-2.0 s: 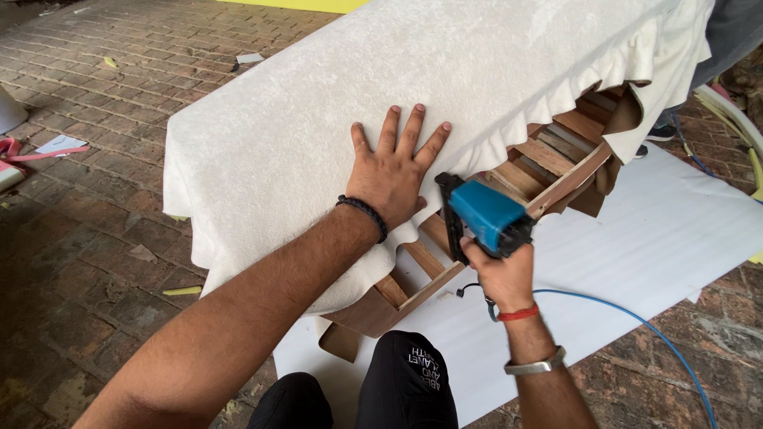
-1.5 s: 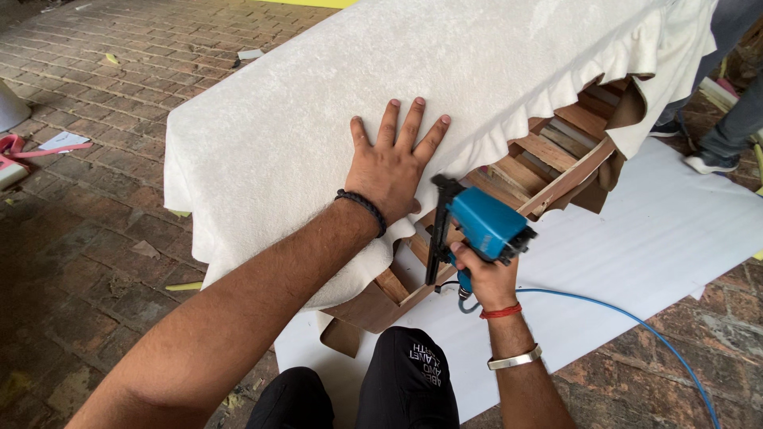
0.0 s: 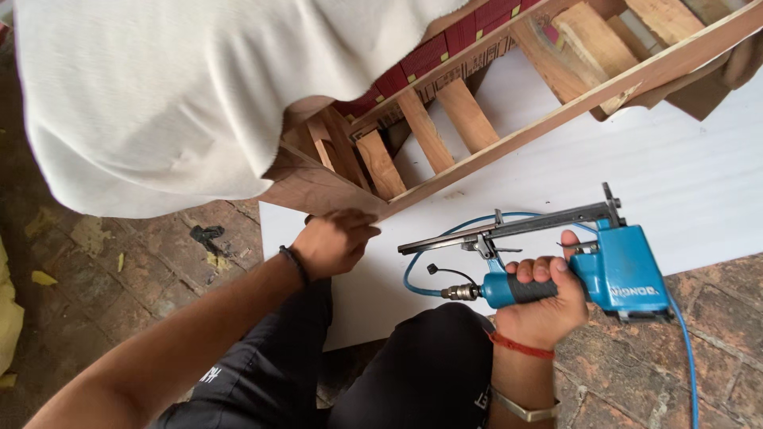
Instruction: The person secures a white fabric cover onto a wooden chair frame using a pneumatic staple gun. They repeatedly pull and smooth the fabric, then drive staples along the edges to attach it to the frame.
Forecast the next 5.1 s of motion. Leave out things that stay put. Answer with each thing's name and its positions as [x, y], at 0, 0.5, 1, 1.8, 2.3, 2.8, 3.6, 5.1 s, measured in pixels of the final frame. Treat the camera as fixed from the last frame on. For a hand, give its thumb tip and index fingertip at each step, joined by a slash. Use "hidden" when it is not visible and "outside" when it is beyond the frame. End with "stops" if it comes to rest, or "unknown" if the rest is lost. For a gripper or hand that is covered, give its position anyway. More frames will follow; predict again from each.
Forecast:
blue pneumatic staple gun: [581, 265] [543, 248] [507, 246] [503, 250] [503, 253] [505, 252] [511, 240] hidden
left hand: [362, 233]/[379, 221] [390, 266]/[394, 257] [403, 286]/[403, 284] [371, 211]/[363, 212] [363, 224]/[353, 224] [399, 200]/[392, 197] [412, 195]/[401, 199] unknown
right hand: [562, 263]/[569, 234] [548, 245]/[545, 226] [506, 240]/[497, 240] [502, 245]/[492, 246] [501, 251]/[492, 251] [503, 249]/[493, 250] [516, 221]/[509, 230] unknown

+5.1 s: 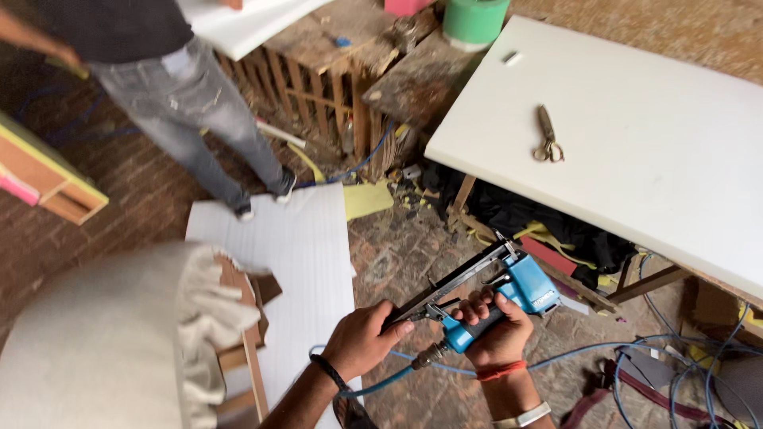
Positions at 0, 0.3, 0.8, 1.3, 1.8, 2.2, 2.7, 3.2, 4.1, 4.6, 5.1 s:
blue pneumatic staple gun: [491, 298] [521, 240] [534, 140] [554, 116] [559, 119] [569, 128] [569, 138] [487, 141] outside outside outside
strip of metal staples: [511, 57] [511, 57] [511, 57] [511, 57] [512, 75] [547, 76] [588, 60] hidden hidden hidden hidden
left hand: [411, 325]/[389, 327] [437, 249]/[416, 248] [458, 128]/[450, 136] [496, 108]/[496, 95] [496, 101]/[496, 94] [514, 111]/[522, 111] [539, 109]/[548, 106] [443, 175]/[443, 173] outside outside outside
right hand: [502, 298]/[489, 302] [528, 242]/[516, 247] [536, 139]/[529, 145] [557, 113]/[552, 121] [560, 118]/[555, 123] [570, 127]/[564, 133] [575, 140]/[566, 146] [495, 138]/[488, 146] outside outside outside

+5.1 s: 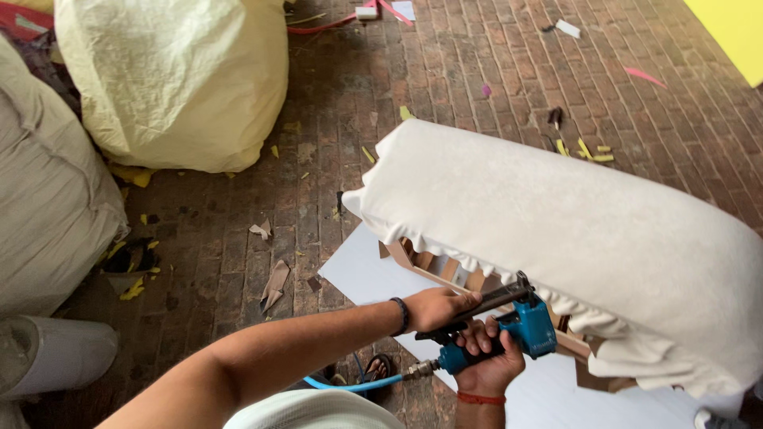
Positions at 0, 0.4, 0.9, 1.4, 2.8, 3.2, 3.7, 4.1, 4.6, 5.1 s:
blue pneumatic staple gun: [501, 327] [469, 269] [426, 229] [431, 268] [455, 296] [455, 287] [451, 289] [435, 299] [446, 296] [431, 285]
white fabric cover: [560, 244] [560, 244] [560, 244] [560, 244] [520, 214] [538, 213] [543, 217] [538, 218] [542, 223] [549, 222]
left hand: [478, 293]/[470, 326] [439, 241]/[437, 274] [395, 202]/[393, 237] [400, 232]/[399, 263] [420, 263]/[424, 261] [439, 256]/[437, 267] [429, 266]/[421, 273] [428, 268]/[417, 276] [435, 263]/[429, 271] [435, 261]/[431, 270]
right hand: [508, 331]/[493, 335] [483, 279]/[470, 283] [440, 238]/[426, 245] [425, 278]/[419, 284] [440, 285]/[447, 290] [438, 278]/[445, 282] [435, 279]/[443, 280] [419, 295]/[423, 298] [430, 291]/[436, 293] [418, 284]/[420, 291]

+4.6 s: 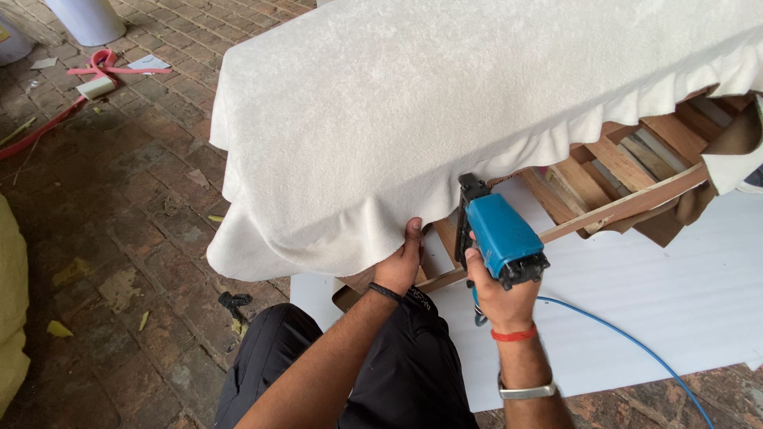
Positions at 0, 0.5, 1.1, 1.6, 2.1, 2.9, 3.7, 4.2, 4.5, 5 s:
blue pneumatic staple gun: [496, 234] [457, 242] [447, 227] [439, 248] [405, 247] [398, 252] [410, 251] [438, 228] [427, 249] [369, 255]
white fabric cover: [465, 113] [469, 108] [454, 92] [445, 96] [450, 94] [433, 103] [448, 88] [457, 87] [452, 89] [425, 96]
left hand: [421, 222]/[420, 247] [419, 219]/[422, 243] [393, 209]/[396, 218] [399, 216]/[404, 234] [408, 215]/[402, 211] [373, 225]/[386, 242] [372, 217]/[384, 240] [375, 221]/[385, 248] [363, 236]/[372, 251] [329, 238]/[340, 253]
right hand: [466, 251]/[477, 245] [439, 261]/[449, 270] [429, 249]/[442, 250] [420, 262]/[432, 267] [401, 264]/[412, 247] [389, 265]/[399, 259] [394, 267]/[407, 257] [418, 249]/[429, 251] [409, 269]/[422, 277] [362, 273]/[373, 251]

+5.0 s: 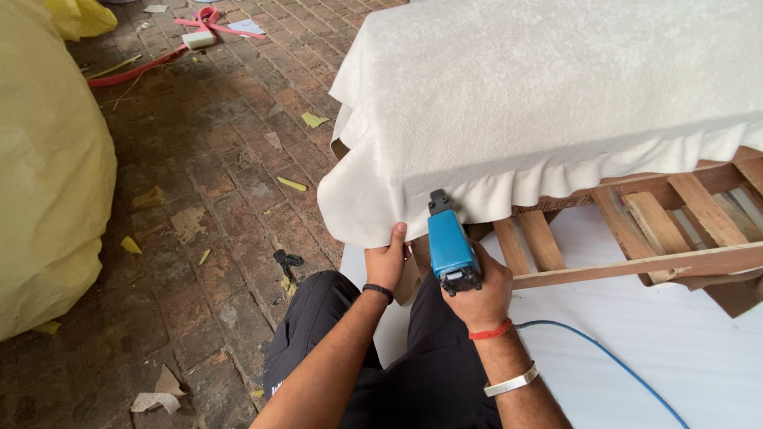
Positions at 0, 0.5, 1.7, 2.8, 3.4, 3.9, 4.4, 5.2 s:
blue pneumatic staple gun: [449, 243] [467, 243] [489, 260] [433, 329] [439, 276] [452, 307] [501, 309] [503, 311]
white fabric cover: [542, 101] [562, 100] [644, 80] stops
strip of metal staples: hidden hidden hidden [469, 81] [449, 80] [446, 82] [468, 131] hidden
left hand: [403, 221]/[408, 238] [402, 219]/[408, 237] [422, 330]/[405, 319] [469, 99]/[470, 90] [470, 91]/[474, 89] [470, 87]/[474, 86] [467, 138]/[480, 145] [491, 264]/[473, 252]
right hand: [439, 259]/[454, 240] [453, 259]/[470, 247] [513, 266]/[488, 251] [446, 320]/[438, 304] [453, 275]/[447, 264] [463, 300]/[456, 286] [516, 313]/[493, 279] [518, 323]/[491, 295]

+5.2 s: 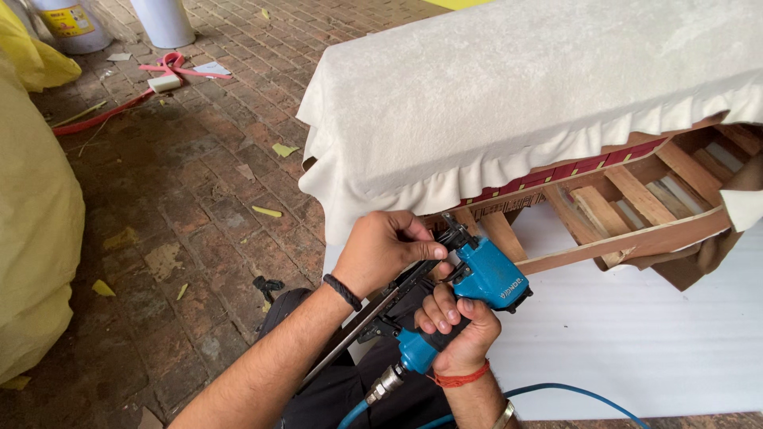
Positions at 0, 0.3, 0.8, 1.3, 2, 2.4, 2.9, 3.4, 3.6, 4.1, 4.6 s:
blue pneumatic staple gun: [455, 292] [466, 287] [464, 274] [496, 212] [508, 232] [524, 285] [639, 260] [575, 168] [557, 136] [502, 105] [493, 142]
left hand: [439, 252]/[424, 244] [412, 253]/[418, 241] [408, 242]/[423, 286] [434, 163]/[424, 117] [434, 173]/[417, 123] [426, 200]/[406, 153] [398, 263]/[387, 220] [544, 129]/[531, 174] [542, 109]/[524, 138] [492, 78]/[472, 100] [469, 128]/[455, 139]
right hand: [468, 300]/[444, 280] [482, 296]/[459, 266] [472, 292]/[448, 255] [492, 239]/[501, 230] [484, 254]/[490, 256] [505, 280]/[517, 276] [630, 276]/[633, 252] [609, 186]/[566, 152] [589, 153]/[554, 131] [684, 4]/[682, 5] [471, 80]/[461, 85]

